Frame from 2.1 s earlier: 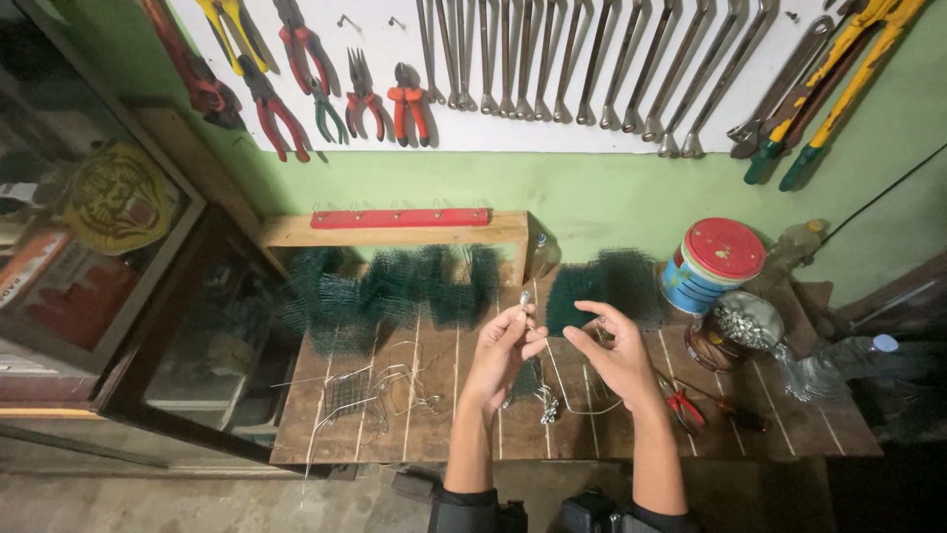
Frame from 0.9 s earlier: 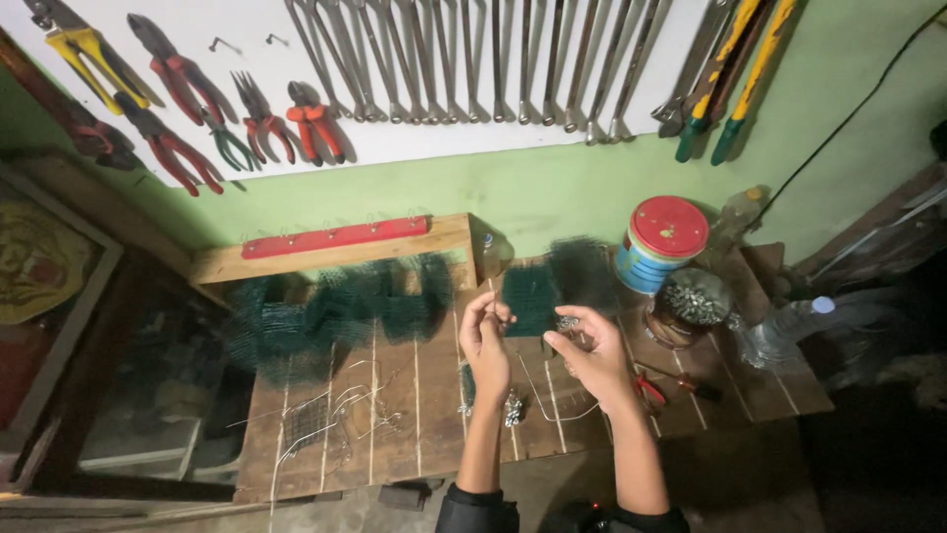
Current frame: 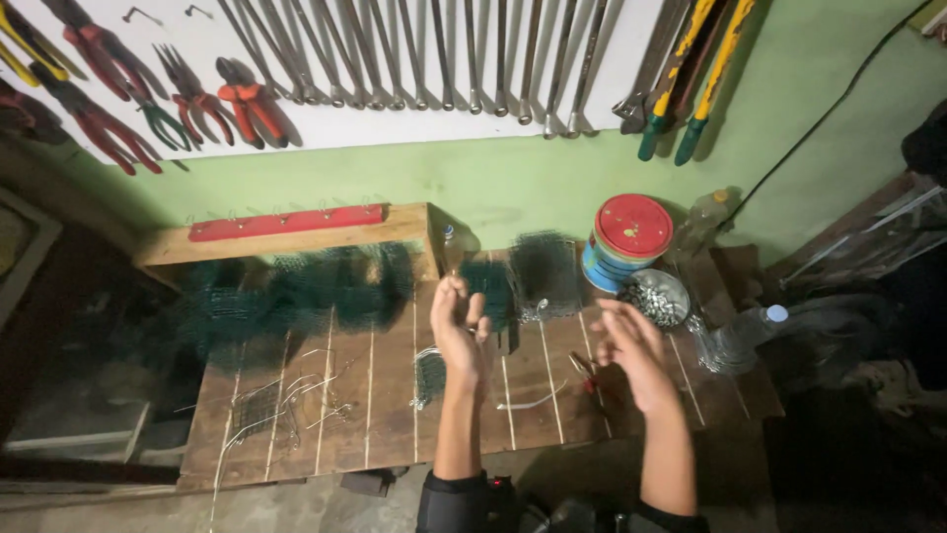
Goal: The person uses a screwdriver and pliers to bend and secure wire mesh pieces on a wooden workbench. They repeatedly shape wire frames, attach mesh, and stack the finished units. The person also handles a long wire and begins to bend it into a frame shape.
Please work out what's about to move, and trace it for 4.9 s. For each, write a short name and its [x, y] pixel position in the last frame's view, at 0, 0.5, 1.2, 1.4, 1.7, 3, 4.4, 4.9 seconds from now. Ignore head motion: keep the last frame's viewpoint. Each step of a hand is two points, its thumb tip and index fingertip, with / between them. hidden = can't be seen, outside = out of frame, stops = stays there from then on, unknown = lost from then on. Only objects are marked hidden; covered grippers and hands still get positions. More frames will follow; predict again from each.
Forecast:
bent wire frame with mesh: [515, 355] [522, 348] [511, 356] [485, 385] [481, 405] [534, 439] [529, 460] [536, 457]
screwdriver with orange and black handle: [640, 387] [640, 387] [634, 383] [635, 388] [635, 391] [607, 342] [609, 363] [612, 361]
left hand: [447, 286]/[457, 287] [456, 292]/[463, 297] [432, 287]/[440, 290] [433, 292]/[441, 297] [435, 299]/[444, 300] [491, 324]/[504, 323] [499, 338]/[510, 340] [507, 341]/[517, 323]
right hand: [607, 317]/[599, 304] [700, 320]/[693, 324] [624, 368]/[631, 367] [634, 394]/[633, 385] [645, 405]/[640, 384] [623, 350]/[600, 325] [630, 347]/[594, 347] [626, 369]/[587, 343]

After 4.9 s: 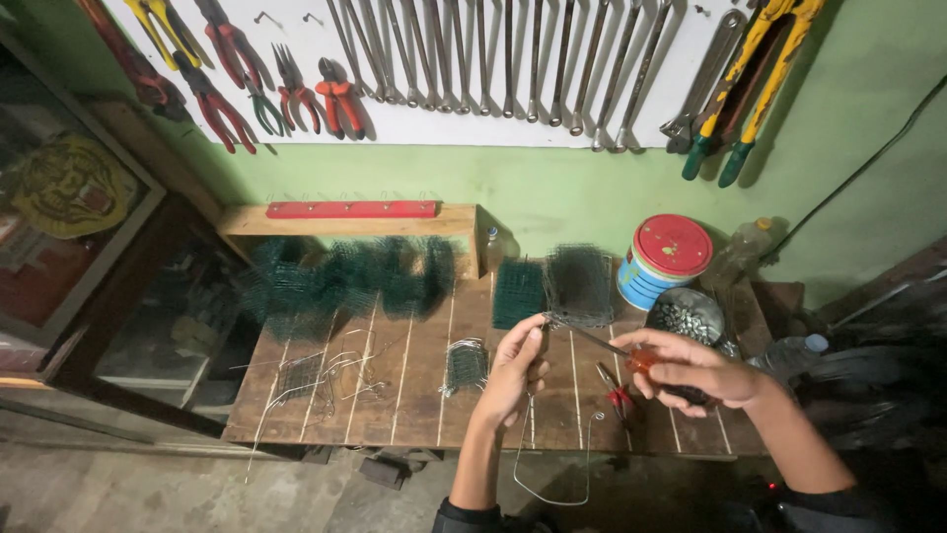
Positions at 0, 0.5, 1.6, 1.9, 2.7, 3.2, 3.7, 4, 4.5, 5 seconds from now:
bent wire frame with mesh: [555, 447] [559, 456] [576, 433] [578, 437] [592, 430] [613, 426] [621, 412] [622, 416] [621, 413] [610, 397]
screwdriver with orange and black handle: [638, 360] [640, 338] [644, 336] [647, 339] [643, 349] [648, 340] [646, 338] [642, 347] [641, 333] [633, 336]
left hand: [538, 334]/[549, 320] [547, 333]/[560, 317] [550, 323]/[558, 299] [552, 325]/[560, 300] [560, 327]/[572, 303] [559, 324]/[571, 301] [555, 317]/[568, 296] [551, 318]/[566, 313] [546, 319]/[562, 310] [534, 325]/[551, 313]
right hand: [651, 370]/[615, 344] [645, 356]/[614, 318] [650, 351]/[616, 315] [656, 346]/[625, 315] [643, 365]/[618, 323] [662, 353]/[621, 331] [633, 358]/[615, 315] [639, 366]/[613, 326] [652, 343]/[610, 324] [632, 353]/[610, 319]

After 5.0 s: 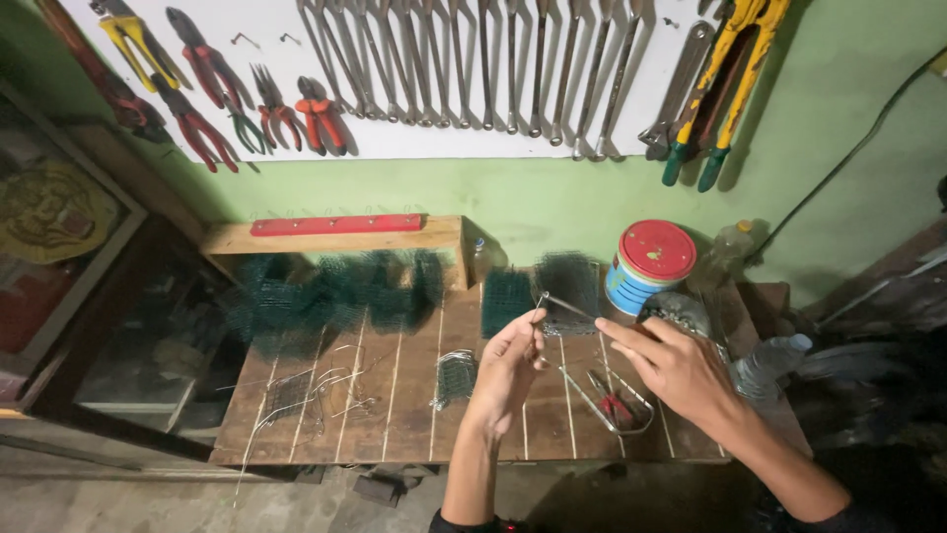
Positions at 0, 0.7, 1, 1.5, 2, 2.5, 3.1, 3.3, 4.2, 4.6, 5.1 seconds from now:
bent wire frame with mesh: [604, 395] [568, 414] [553, 388] [528, 372] [500, 414] [505, 412] [511, 411] [508, 412] [497, 403] [499, 400] [495, 414]
screwdriver with orange and black handle: [624, 335] [604, 323] [587, 311] [554, 303] [542, 340] [538, 337] [529, 346] [518, 350] [523, 332] [523, 315] [516, 341]
left hand: [527, 326]/[544, 314] [497, 334]/[512, 321] [485, 329]/[498, 309] [459, 322]/[472, 302] [441, 327]/[460, 311] [444, 329]/[460, 311] [444, 327]/[459, 310] [443, 331]/[458, 313] [433, 328]/[447, 307] [435, 329]/[447, 309] [425, 333]/[438, 312]
right hand: [624, 352]/[601, 319] [605, 346]/[572, 312] [584, 329]/[555, 299] [575, 309]/[520, 293] [539, 349]/[513, 316] [529, 351]/[511, 308] [519, 360]/[505, 311] [509, 361]/[492, 314] [520, 353]/[498, 311] [540, 326]/[489, 307] [512, 359]/[490, 317]

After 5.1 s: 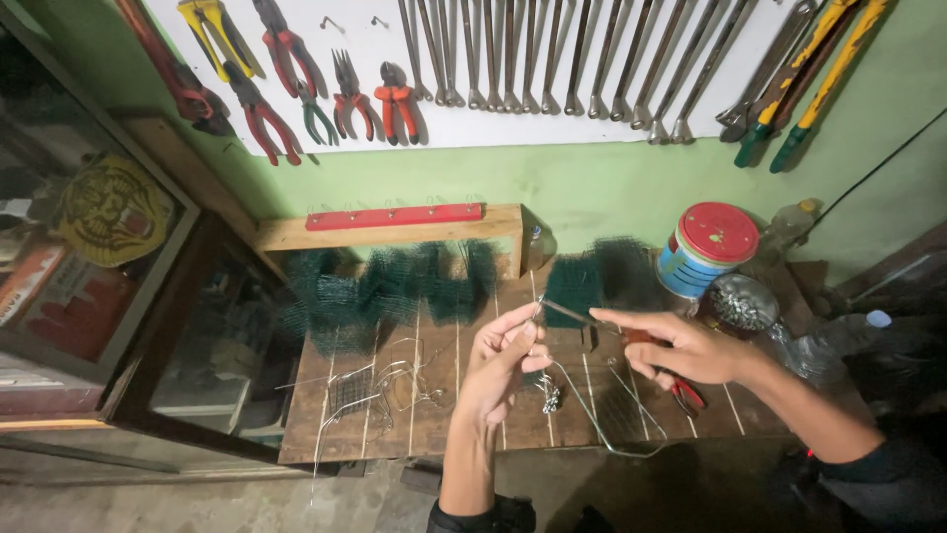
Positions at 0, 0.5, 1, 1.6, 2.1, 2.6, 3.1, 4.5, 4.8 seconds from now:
bent wire frame with mesh: [616, 410] [628, 398] [626, 422] [620, 393] [629, 423] [634, 420] [631, 426] [635, 430] [631, 404]
screwdriver with orange and black handle: [629, 335] [639, 316] [637, 346] [633, 322] [633, 353] [625, 345] [635, 354] [650, 341] [641, 325]
left hand: [532, 329]/[538, 306] [543, 332]/[547, 310] [538, 339]/[546, 316] [535, 329]/[543, 306] [533, 336]/[543, 315] [539, 334]/[549, 314] [544, 343]/[552, 319] [558, 352]/[564, 319] [552, 339]/[558, 320]
right hand: [628, 354]/[595, 311] [643, 328]/[605, 309] [643, 362]/[601, 326] [640, 330]/[595, 315] [628, 372]/[591, 327] [619, 365]/[592, 334] [622, 370]/[595, 336] [638, 370]/[649, 354] [627, 350]/[654, 336]

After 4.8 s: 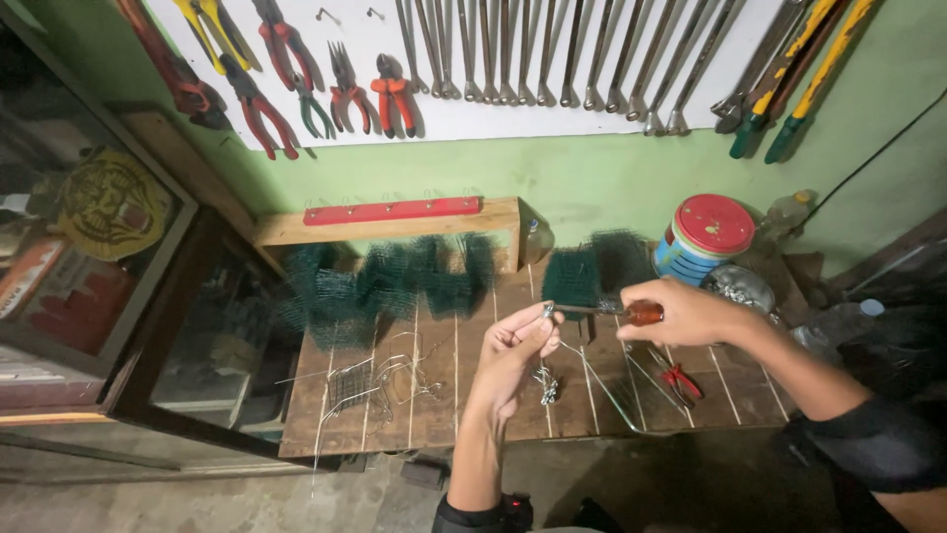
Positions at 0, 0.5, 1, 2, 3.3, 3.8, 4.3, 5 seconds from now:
bent wire frame with mesh: [626, 386] [611, 365] [565, 312] [604, 268] [624, 281] [616, 302] [622, 327] [636, 333]
screwdriver with orange and black handle: [636, 311] [610, 286] [633, 302] [690, 387] [721, 372] stops
small red-handled pliers: [675, 376] [675, 376] [675, 376] [675, 376] [658, 323] stops
left hand: [548, 324]/[554, 305] [538, 322]/[538, 298] [511, 303]/[507, 282] [599, 287]/[592, 270] [624, 296]/[615, 280] [622, 308]/[615, 297] [626, 312]/[617, 304] [627, 313]/[622, 306]
right hand: [622, 335]/[649, 322] [601, 275]/[609, 270] [613, 311]/[632, 313] [685, 403]/[706, 382] [653, 336]/[660, 306] [650, 333]/[650, 303] stops

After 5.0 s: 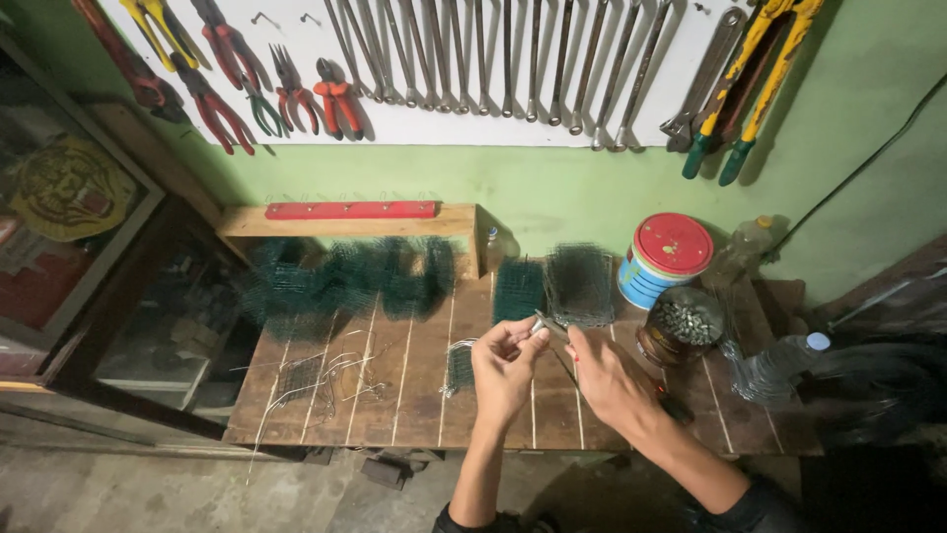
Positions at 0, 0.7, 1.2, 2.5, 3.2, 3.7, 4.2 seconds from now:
bent wire frame with mesh: [550, 352] [559, 337] [571, 311] [550, 296] [525, 295] [541, 300] [584, 279]
small red-handled pliers: [568, 342] [595, 341] [621, 338] [619, 356] [629, 382] [627, 397] hidden
left hand: [543, 332]/[541, 324] [538, 328]/[534, 313] [566, 344]/[562, 323] [550, 342]/[548, 332] [539, 342]/[535, 332] [551, 344]/[548, 316] [559, 345]/[552, 329]
right hand: [573, 356]/[573, 327] [584, 342]/[587, 316] [580, 329]/[573, 323] [593, 359]/[594, 356] [621, 388]/[629, 379] [581, 330]/[568, 348] [608, 291]/[595, 292]

